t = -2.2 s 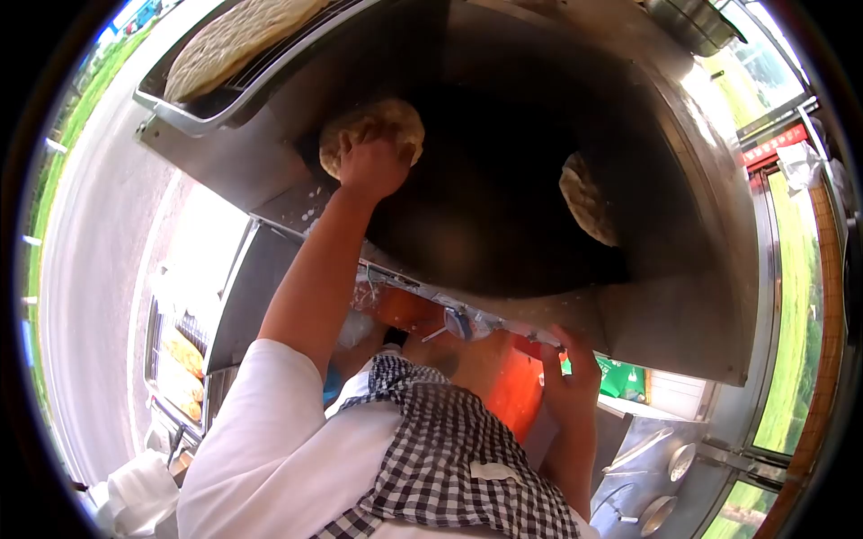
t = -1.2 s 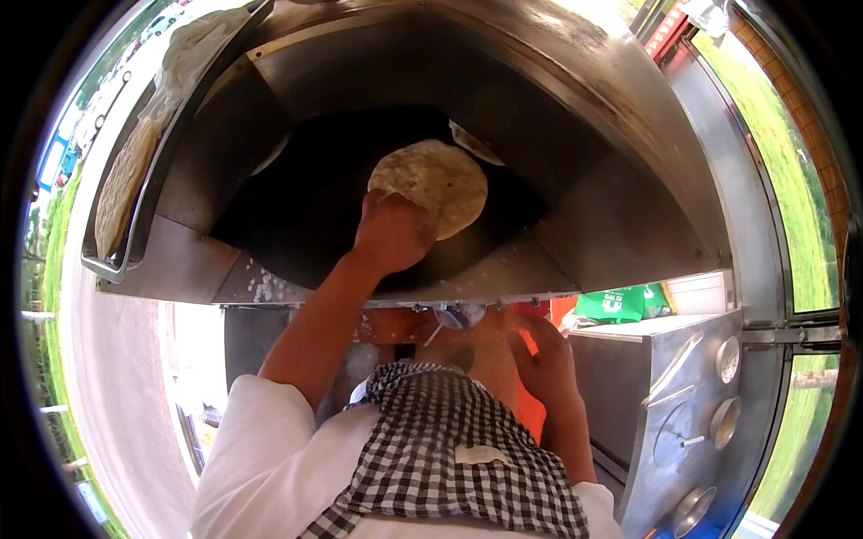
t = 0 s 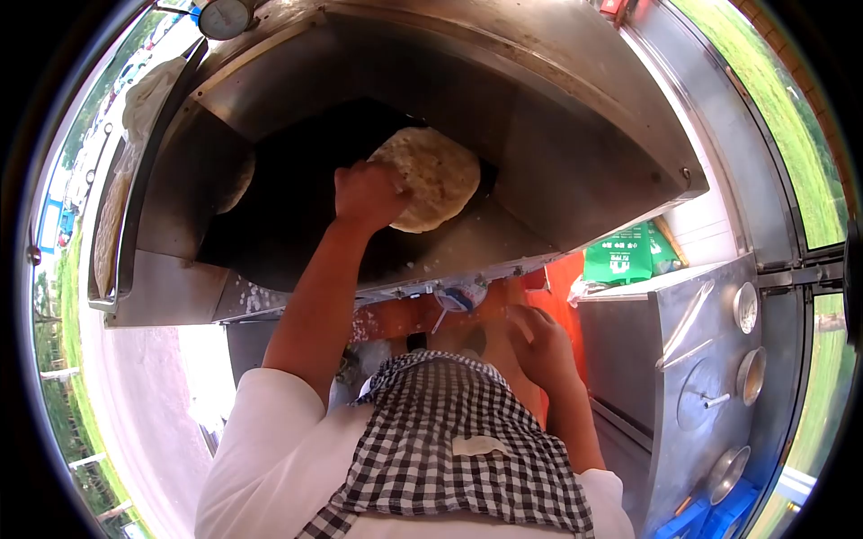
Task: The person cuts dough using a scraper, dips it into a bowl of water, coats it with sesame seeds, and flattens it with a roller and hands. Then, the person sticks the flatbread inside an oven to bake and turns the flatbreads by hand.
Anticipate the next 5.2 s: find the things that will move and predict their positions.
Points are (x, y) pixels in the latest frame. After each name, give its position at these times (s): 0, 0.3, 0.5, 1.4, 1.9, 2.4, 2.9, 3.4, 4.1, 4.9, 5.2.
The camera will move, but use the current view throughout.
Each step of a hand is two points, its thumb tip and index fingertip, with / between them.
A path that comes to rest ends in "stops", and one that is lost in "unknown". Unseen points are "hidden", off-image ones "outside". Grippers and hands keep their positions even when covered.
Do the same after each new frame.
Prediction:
round flatbread: (425, 179) (427, 174) (426, 171) (413, 149) stops
round flatbread: (236, 183) (236, 183) (236, 183) (236, 183) (236, 183) (239, 202) (283, 214) (329, 216) (387, 208) (397, 203) (386, 202)
left hand: (410, 194)/(393, 192) (421, 191)/(397, 187) (411, 186)/(397, 189) (296, 301)/(291, 302) (254, 273)/(241, 258) (263, 194)/(239, 185) (302, 235)/(301, 221) (319, 236)/(318, 226) (395, 224)/(391, 216) (383, 215)/(373, 204) (340, 195)/(333, 193)
right hand: (511, 326)/(513, 309) (504, 325)/(506, 309) (502, 325)/(504, 310) (472, 338)/(471, 317) (434, 353)/(433, 335) (442, 384)/(447, 368) (436, 383)/(441, 367) (445, 386)/(447, 368) (463, 380)/(471, 364) (469, 384)/(477, 367) (481, 382)/(486, 364)

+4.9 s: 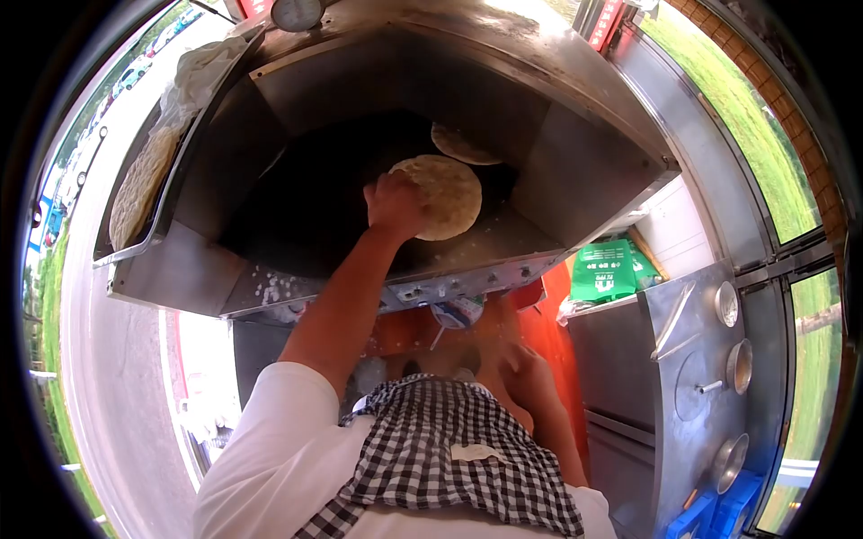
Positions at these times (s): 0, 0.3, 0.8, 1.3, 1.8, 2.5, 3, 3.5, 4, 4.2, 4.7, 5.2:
round flatbread: (434, 197) (437, 186) (437, 186) (437, 186) (453, 176) (452, 153) stops
left hand: (419, 207)/(409, 198) (393, 179)/(390, 175) (365, 441)/(375, 439) (430, 223)/(407, 233) (476, 237)/(460, 199) (462, 274)/(453, 266) (417, 321)/(408, 319) (401, 326)/(397, 318) (379, 328)/(376, 318) (366, 333)/(364, 322) (350, 340)/(347, 325) (413, 358)/(415, 334)
right hand: (499, 360)/(504, 345) (510, 356)/(512, 341) (475, 330)/(478, 314) (484, 333)/(487, 317) (507, 334)/(509, 319) (496, 327)/(496, 313) (482, 324)/(484, 311) (475, 328)/(475, 312) (469, 341)/(467, 330) (458, 351)/(457, 336) (441, 360)/(437, 346) (498, 377)/(498, 364)

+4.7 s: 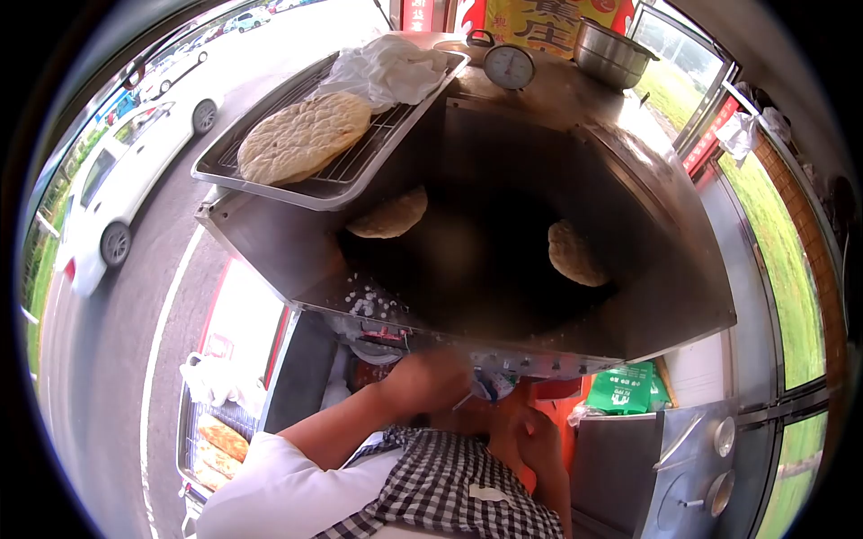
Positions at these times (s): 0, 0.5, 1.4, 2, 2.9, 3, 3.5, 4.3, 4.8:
round flatbread: (388, 214) (388, 214) (388, 214) (389, 224) (557, 276) (558, 275) (568, 275) (570, 267) (570, 267)
left hand: (463, 383)/(467, 370) (521, 415)/(530, 396) (523, 339)/(517, 316) (447, 222)/(421, 207) (553, 298)/(552, 282) (552, 303)/(555, 287) (568, 306)/(563, 298) (573, 419)/(581, 408) (517, 473)/(519, 452)
right hand: (519, 423)/(519, 410) (556, 449)/(559, 438) (576, 475)/(579, 466) (564, 458)/(568, 451) (572, 463)/(576, 458) (572, 464)/(577, 459) (575, 462)/(580, 454) (565, 475)/(569, 470) (568, 473)/(570, 463)

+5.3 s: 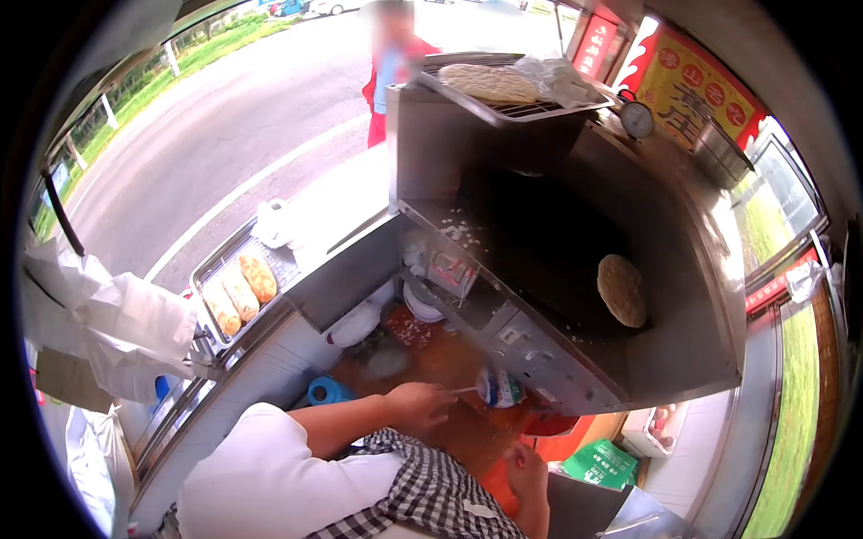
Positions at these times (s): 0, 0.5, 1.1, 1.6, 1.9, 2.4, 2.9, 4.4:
left hand: (442, 419)/(454, 400) (353, 389)/(355, 369) (333, 430)/(323, 417) (275, 365)/(264, 353) (252, 335)/(228, 329) (254, 320)/(231, 324) (256, 312)/(234, 321) (276, 297)/(258, 292)
right hand: (508, 454)/(514, 445) (434, 409)/(440, 397) (427, 371)/(429, 359) (378, 353)/(381, 342) (359, 356)/(362, 344) (354, 322)/(353, 312) (361, 312)/(360, 302) (358, 313)/(360, 304)

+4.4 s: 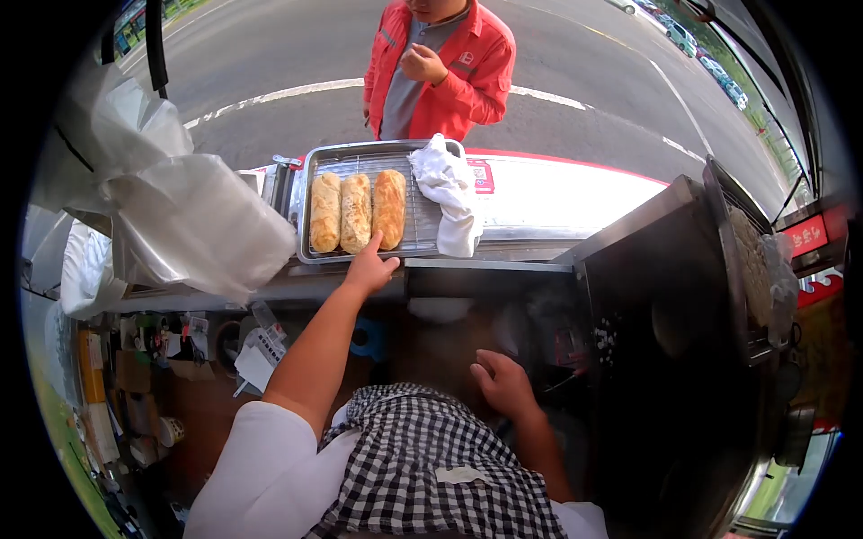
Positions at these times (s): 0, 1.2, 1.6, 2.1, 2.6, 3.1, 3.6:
left hand: (396, 262)/(379, 235) (321, 372)/(312, 358) (319, 373)/(310, 362) (316, 372)/(307, 360) (307, 373)/(307, 368) (300, 380)/(300, 382) (353, 407)/(351, 400)
right hand: (475, 366)/(481, 353) (752, 312)/(763, 303) (766, 304)/(773, 297) (769, 307)/(777, 289) (471, 357)/(477, 337) (424, 365)/(431, 345) (466, 375)/(472, 353)

